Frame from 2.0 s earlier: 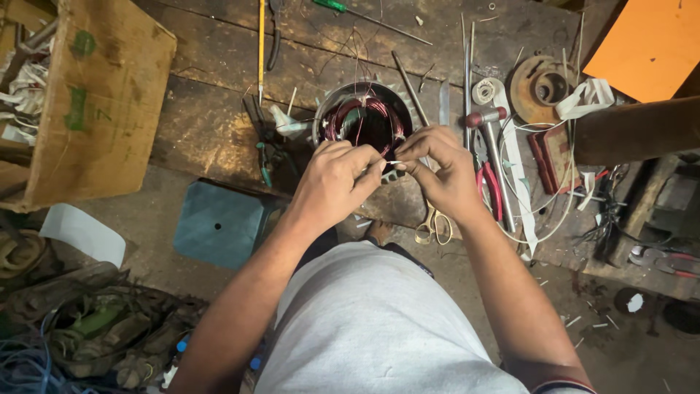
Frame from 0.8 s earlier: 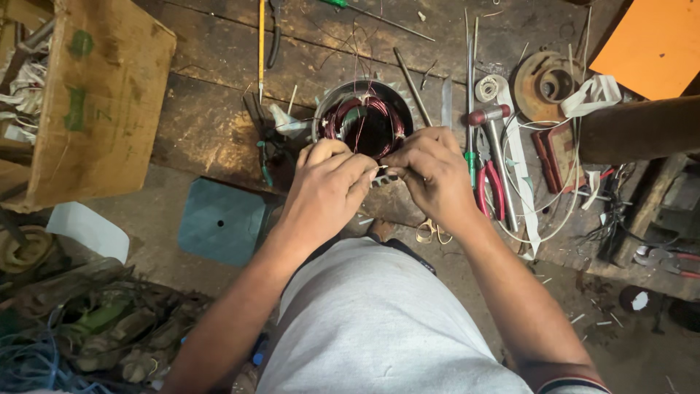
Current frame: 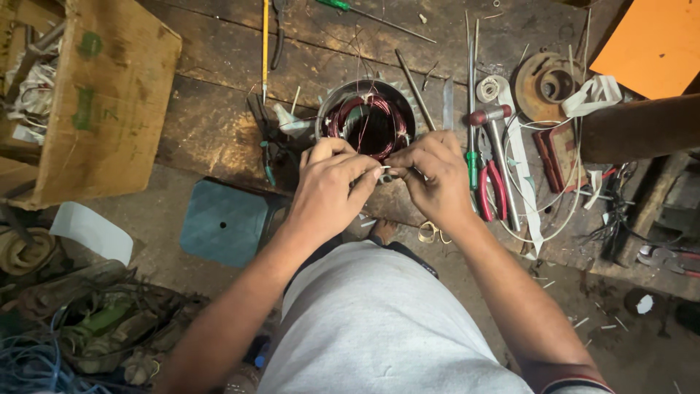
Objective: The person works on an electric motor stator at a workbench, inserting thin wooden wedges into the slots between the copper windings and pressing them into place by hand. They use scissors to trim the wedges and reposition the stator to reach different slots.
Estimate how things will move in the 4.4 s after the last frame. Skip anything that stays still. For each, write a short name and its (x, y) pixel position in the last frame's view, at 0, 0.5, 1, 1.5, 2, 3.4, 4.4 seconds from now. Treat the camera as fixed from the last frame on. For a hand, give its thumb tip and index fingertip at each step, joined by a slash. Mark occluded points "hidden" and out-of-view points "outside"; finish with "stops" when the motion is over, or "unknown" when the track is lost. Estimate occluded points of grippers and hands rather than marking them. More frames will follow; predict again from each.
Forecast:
white sleeved lead wire: (386, 167) (390, 156) (420, 161) (414, 163) (411, 163) (395, 155) (381, 164)
left hand: (379, 173)/(377, 167) (370, 168)/(365, 154) (390, 166)/(389, 164) (388, 167)/(390, 160) (385, 169)/(387, 161) (364, 171)/(372, 150) (367, 131)/(379, 117)
right hand: (400, 169)/(395, 162) (429, 152)/(432, 139) (419, 163)/(419, 150) (414, 156)/(418, 150) (413, 156)/(415, 150) (395, 153)/(407, 140) (424, 147)/(433, 142)

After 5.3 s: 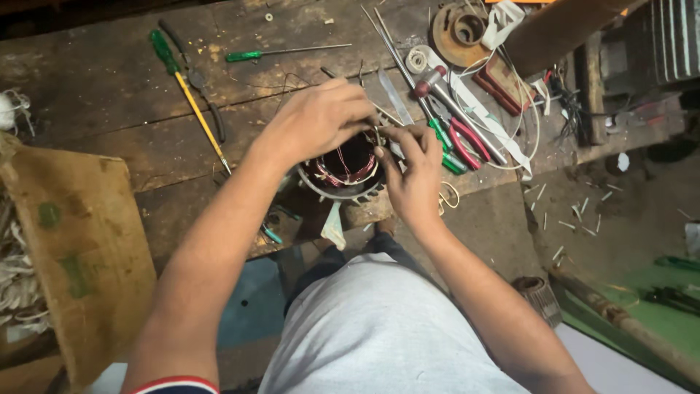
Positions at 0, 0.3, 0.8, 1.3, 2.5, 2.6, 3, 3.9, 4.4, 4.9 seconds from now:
motor stator with copper windings: (346, 160) (344, 159) (344, 156) (344, 151) (342, 144) (344, 145) (344, 145) (344, 145) (351, 145) (352, 147)
white sleeved lead wire: (375, 134) (371, 131) (364, 126) (356, 121) stops
left hand: (361, 130)/(366, 116) (351, 129)/(376, 110) (358, 128)/(361, 121) (298, 179)/(279, 148) (364, 243)/(350, 227) (361, 235)/(348, 219) (310, 173)/(297, 169) (255, 157)/(248, 143) (344, 172)/(351, 165) (355, 147)/(353, 140)
right hand: (378, 151)/(385, 130) (381, 153)/(381, 130) (382, 151)/(380, 135) (393, 203)/(407, 161) (445, 22)/(426, 57) (451, 46)/(421, 81) (447, 137)/(436, 142) (347, 189)/(347, 182) (378, 198)/(374, 202) (520, 140)/(507, 124)

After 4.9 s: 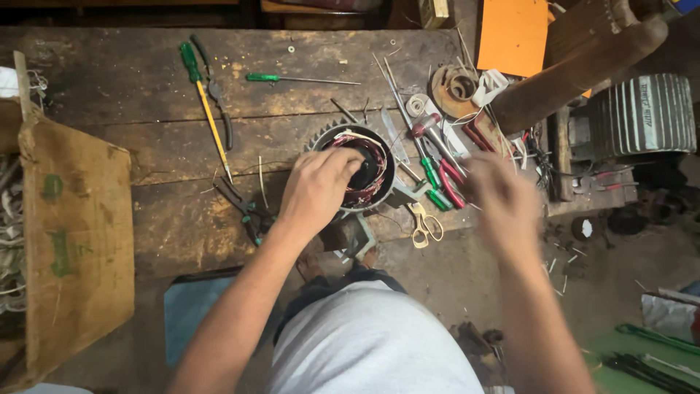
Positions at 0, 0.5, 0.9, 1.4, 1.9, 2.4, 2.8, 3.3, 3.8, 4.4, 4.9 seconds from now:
left hand: (355, 165)/(354, 159) (374, 155)/(375, 150) (379, 157)/(385, 148) (358, 109)/(360, 115) (339, 168)/(337, 147) (342, 137)/(334, 109) (332, 155)/(333, 123) (337, 160)/(334, 122) (338, 171)/(350, 146) (372, 198)/(371, 187) (370, 208)/(364, 199)
right hand: (498, 178)/(488, 165) (401, 130)/(401, 130) (410, 144)/(403, 154) (444, 140)/(419, 161) (391, 197)/(390, 187) (350, 216)/(349, 194) (347, 196)/(349, 181) (368, 181)/(374, 174) (445, 146)/(417, 141) (402, 204)/(402, 196) (381, 206)/(385, 199)

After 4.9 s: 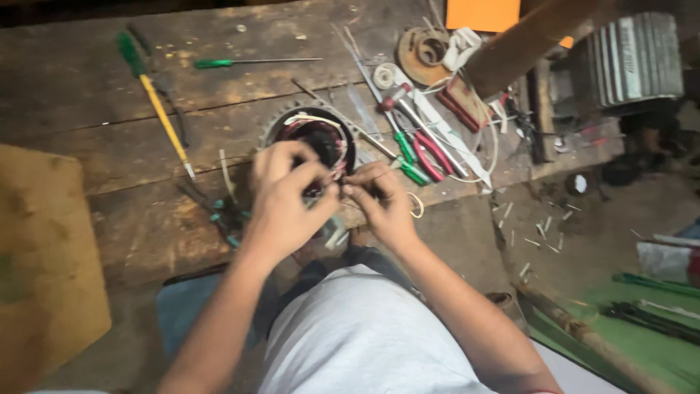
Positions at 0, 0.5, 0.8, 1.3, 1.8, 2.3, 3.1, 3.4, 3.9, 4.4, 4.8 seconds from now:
long white sleeving tube: (495, 155) (495, 155) (495, 155) (478, 125) (505, 146) (506, 139) (486, 119) (476, 162) (477, 163) (492, 172) (504, 163)
left hand: (330, 194)/(323, 185) (290, 223)/(281, 214) (252, 219)/(254, 223) (266, 223)/(265, 220) (272, 220)/(268, 217) (270, 220)/(270, 216) (292, 219)/(296, 213) (315, 219)/(310, 210) (346, 225)/(337, 213) (398, 220)/(403, 211) (409, 172)/(405, 163)
right hand: (348, 190)/(351, 181) (427, 203)/(428, 197) (466, 179)/(461, 166) (466, 158)/(459, 150) (541, 131)/(530, 116) (435, 154)/(435, 138) (495, 126)/(497, 129) (401, 174)/(398, 167) (358, 192)/(365, 183) (409, 215)/(424, 199) (401, 215)/(409, 203)

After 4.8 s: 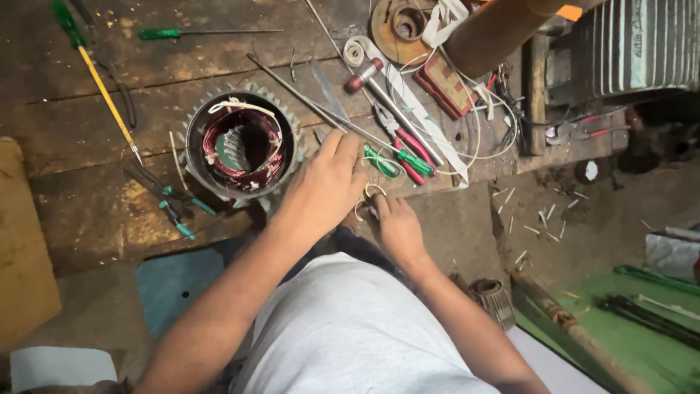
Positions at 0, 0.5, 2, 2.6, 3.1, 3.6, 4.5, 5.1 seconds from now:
brass-handled scissors: (367, 192) (425, 209) (412, 107) stops
long white sleeving tube: (465, 162) (486, 133) (472, 137) stops
short white sleeve piece: hidden hidden (413, 196) (390, 198) (342, 201) (332, 231) (333, 235) (300, 199)
left hand: (359, 167)/(355, 157) (423, 70)/(423, 67) (393, 243)/(415, 242) (250, 219)/(256, 198) (286, 232)/(278, 221) (275, 244)/(276, 230) (278, 249)/(255, 219) (276, 217)/(261, 197)
right hand: (363, 209)/(373, 196) (436, 243)/(429, 243) (418, 212)/(405, 221) (380, 213)/(367, 203) (317, 220)/(314, 197) (302, 238)/(298, 224) (296, 238)/(299, 226) (275, 215)/(284, 208)

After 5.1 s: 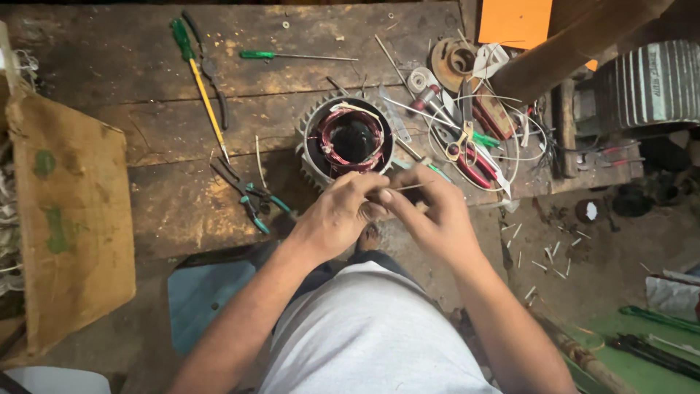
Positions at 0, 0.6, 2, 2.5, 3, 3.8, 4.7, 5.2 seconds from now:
brass-handled scissors: (467, 128) (467, 128) (467, 128) (467, 128) (467, 128) (467, 128) (483, 159) (446, 162)
long white sleeving tube: (516, 160) (516, 160) (516, 160) (516, 160) (516, 160) (516, 160) (516, 160) (523, 142)
short white sleeve piece: (402, 188) hidden (311, 172) stops
left hand: (375, 205)/(376, 182) (358, 216)/(360, 206) (299, 189)/(292, 190) (291, 210)/(287, 214) (295, 238)/(289, 241) (310, 261)/(303, 265) (320, 281)/(313, 283) (355, 254)/(345, 254)
right hand: (388, 198)/(394, 193) (382, 231)/(392, 221) unknown

